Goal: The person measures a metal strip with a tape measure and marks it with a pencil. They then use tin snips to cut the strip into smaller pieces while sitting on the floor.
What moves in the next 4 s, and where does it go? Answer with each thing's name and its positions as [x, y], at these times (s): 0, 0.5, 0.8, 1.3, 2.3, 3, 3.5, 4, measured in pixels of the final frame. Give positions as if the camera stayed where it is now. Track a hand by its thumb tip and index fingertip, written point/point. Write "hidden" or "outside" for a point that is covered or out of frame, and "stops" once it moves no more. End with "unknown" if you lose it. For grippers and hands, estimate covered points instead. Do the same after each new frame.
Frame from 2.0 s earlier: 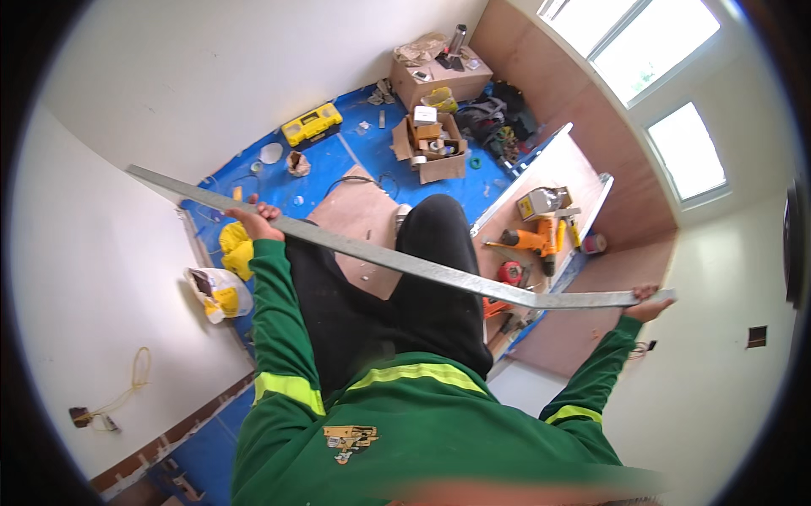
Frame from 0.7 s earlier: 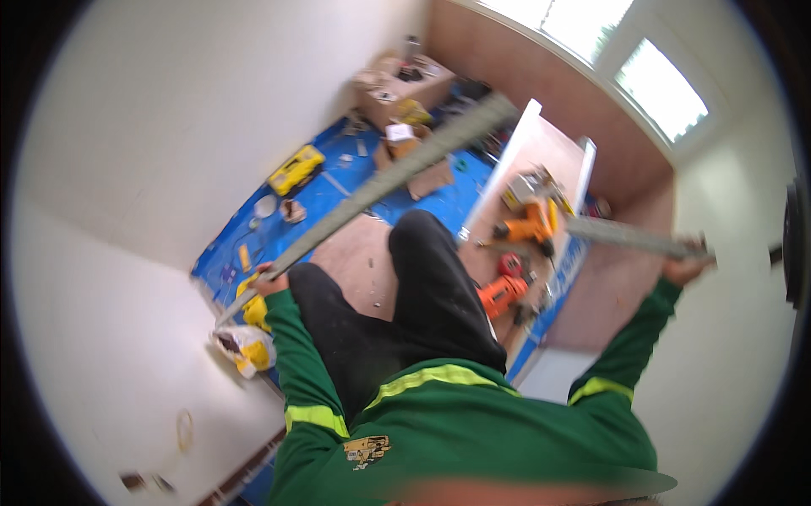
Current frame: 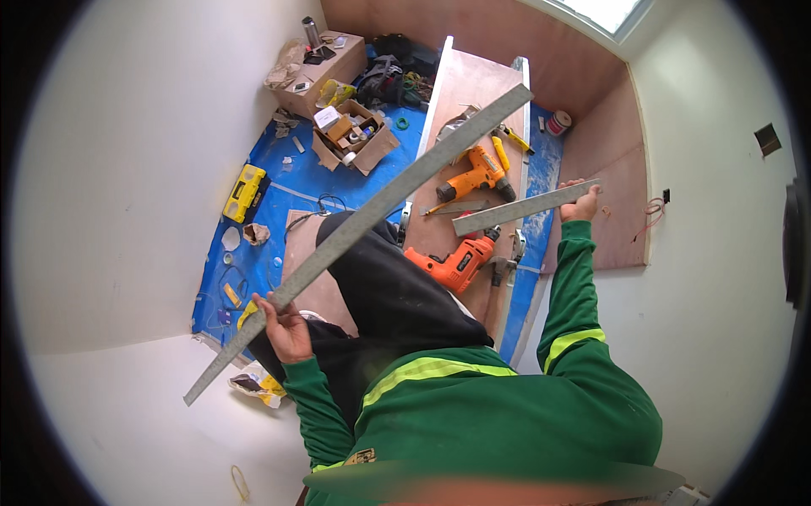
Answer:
long grey metal strip: [354, 229] [372, 247] [362, 252] [369, 250] [360, 250] [357, 250] [355, 257] [355, 257]
short grey metal strip: [527, 207] [495, 211] [507, 197] [512, 116] [484, 109] stops
red tape measure: [471, 230] [471, 230] [471, 230] [471, 230] [471, 230] [471, 230] [469, 219] [401, 301]
yellow pencil: [437, 209] [437, 209] [437, 209] [437, 209] [428, 212] [519, 212] [490, 235] [441, 274]
left hand: [259, 307]/[253, 291] [287, 304]/[280, 290] [284, 308]/[282, 293] [277, 318]/[280, 303] [289, 319]/[309, 303] [263, 358]/[279, 317] [381, 321]/[377, 278] [426, 312]/[407, 269]
right hand: [598, 187]/[580, 178] [563, 193]/[546, 188] [574, 174]/[557, 171] [551, 139]/[550, 144] [426, 217]/[420, 212] [505, 218]/[515, 208] [459, 226]/[474, 206] [412, 288]/[410, 279]

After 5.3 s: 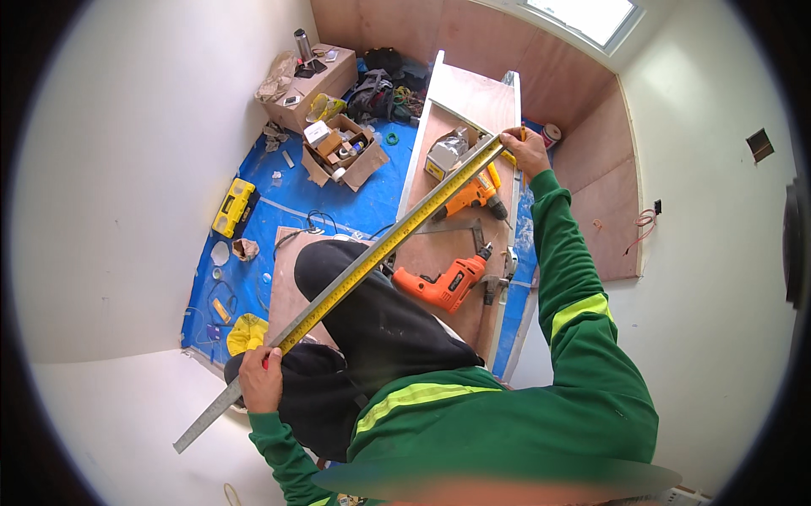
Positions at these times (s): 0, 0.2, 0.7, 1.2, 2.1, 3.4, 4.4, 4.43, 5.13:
long grey metal strip: [342, 277] [342, 277] [342, 277] [342, 277] [342, 277] [342, 277] [344, 290] [343, 289] [304, 309]
red tape measure: [269, 359] [268, 360] [272, 360] [269, 370] [269, 372] [310, 363] [436, 257] stops
yellow pencil: [522, 134] [519, 136] [538, 163] [479, 146] [384, 244] [465, 259] [450, 249] [452, 248] hidden
metal try square: [463, 228] [463, 228] [463, 228] [463, 228] [463, 228] [463, 228] [463, 228] [463, 228] [498, 197]
left hand: [275, 351]/[271, 354] [274, 351]/[270, 353] [278, 352]/[274, 354] [276, 359]/[272, 362] [277, 363]/[272, 364] [327, 352]/[326, 350] [355, 321]/[322, 289] [345, 319]/[313, 288] [364, 286]/[340, 275]
right hand: [501, 135]/[500, 135] [500, 139]/[499, 140] [528, 126]/[525, 129] [469, 133]/[440, 137] [369, 263]/[372, 258] [439, 265]/[434, 256] [441, 268]/[443, 239] [442, 262]/[443, 235] [475, 205]/[477, 188]

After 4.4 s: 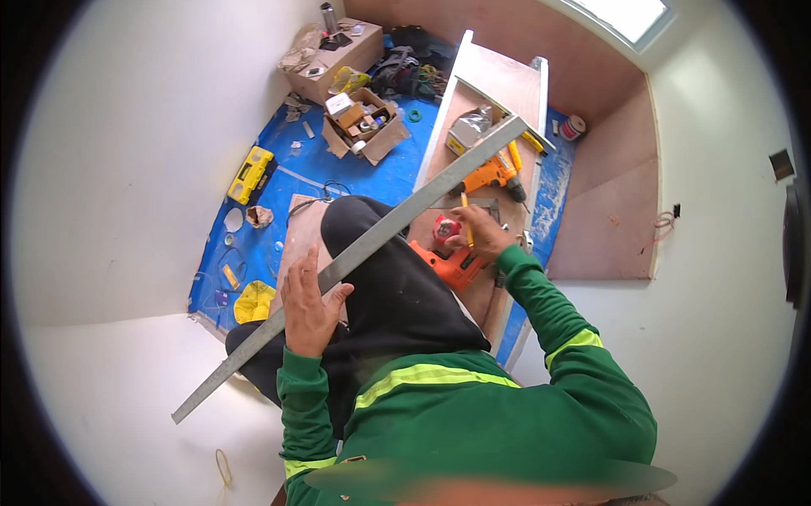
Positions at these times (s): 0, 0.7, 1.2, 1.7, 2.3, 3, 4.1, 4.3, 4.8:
long grey metal strip: [354, 254] [288, 303] [315, 270] [343, 245] [353, 238] [351, 239] [345, 240] [357, 232] [356, 230]
yellow pencil: [468, 221] hidden hidden hidden [408, 212] [404, 212] [422, 213] [401, 208] [510, 184]
metal try square: [483, 202] [517, 176] [545, 155] [425, 236] [365, 199] [360, 198] [357, 206] [371, 200] [489, 190]
left hand: [353, 283]/[323, 249] [375, 252]/[352, 239] [360, 256]/[339, 240] [391, 266]/[349, 215] [381, 253]/[379, 220] [376, 253]/[375, 219] [377, 249]/[374, 217] [379, 253]/[369, 215] [368, 243]/[352, 207]
right hand: [456, 235]/[460, 208] [494, 183]/[498, 166] [563, 169]/[565, 167] [442, 236]/[441, 241] [386, 219]/[391, 227] [390, 220]/[390, 230] [408, 224]/[411, 224] [398, 218]/[399, 219] [514, 190]/[513, 188]

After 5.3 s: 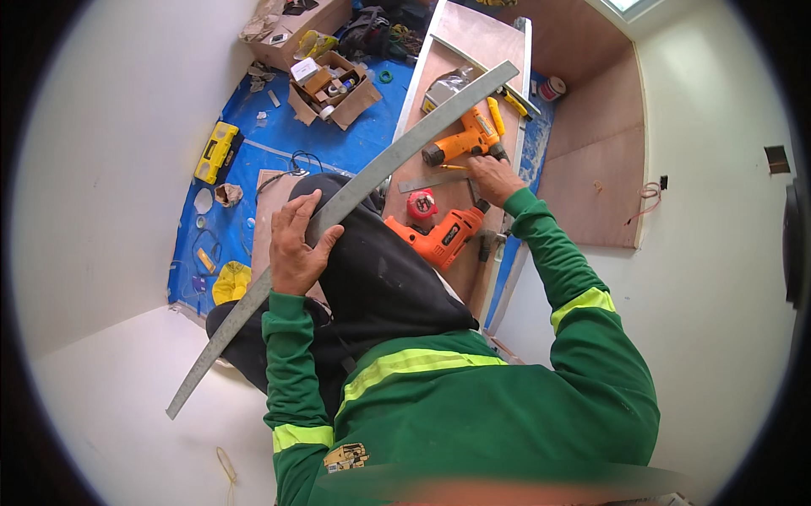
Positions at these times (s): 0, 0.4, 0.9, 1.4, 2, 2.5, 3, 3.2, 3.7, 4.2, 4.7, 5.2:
long grey metal strip: [332, 213] [337, 210] [335, 212] [272, 279] [223, 348] [228, 339] [232, 328] [235, 328] stops
yellow pencil: [460, 167] [432, 168] [436, 169] hidden hidden hidden hidden hidden hidden hidden hidden hidden
left hand: [341, 229]/[318, 191] [345, 227]/[326, 189] [340, 232]/[323, 193] [299, 293]/[262, 261] [234, 306]/[235, 308] [244, 291]/[241, 294] [229, 312]/[233, 320] [226, 310]/[230, 317] [229, 307]/[236, 313] stops
right hand: [473, 176]/[472, 169] [454, 171]/[446, 160] [501, 211]/[509, 200] [482, 214]/[485, 201] [246, 251]/[250, 240] [274, 297]/[256, 281] [283, 265]/[264, 249] [282, 268]/[262, 251] [224, 246]/[226, 234] [256, 224]/[263, 214] [265, 230]/[269, 218] [266, 226]/[270, 215]

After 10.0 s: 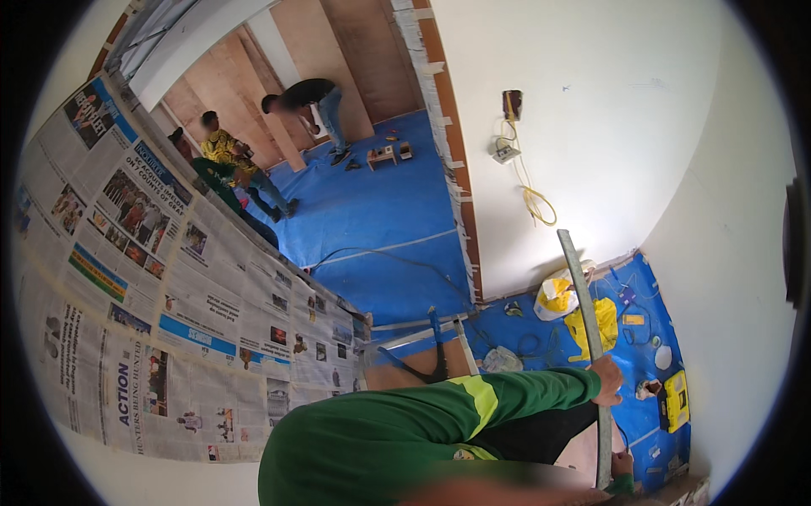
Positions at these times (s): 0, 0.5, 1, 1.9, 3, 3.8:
long grey metal strip: [602, 381] [601, 384] [591, 438] [586, 486] outside outside
left hand: [615, 399]/[603, 386] [615, 400]/[606, 388] [607, 393]/[605, 385] [622, 379]/[624, 369] [588, 484]/[610, 466] [582, 501]/[610, 486]
right hand: [611, 452]/[612, 459] [612, 451]/[611, 456] [631, 447]/[634, 445] outside outside outside

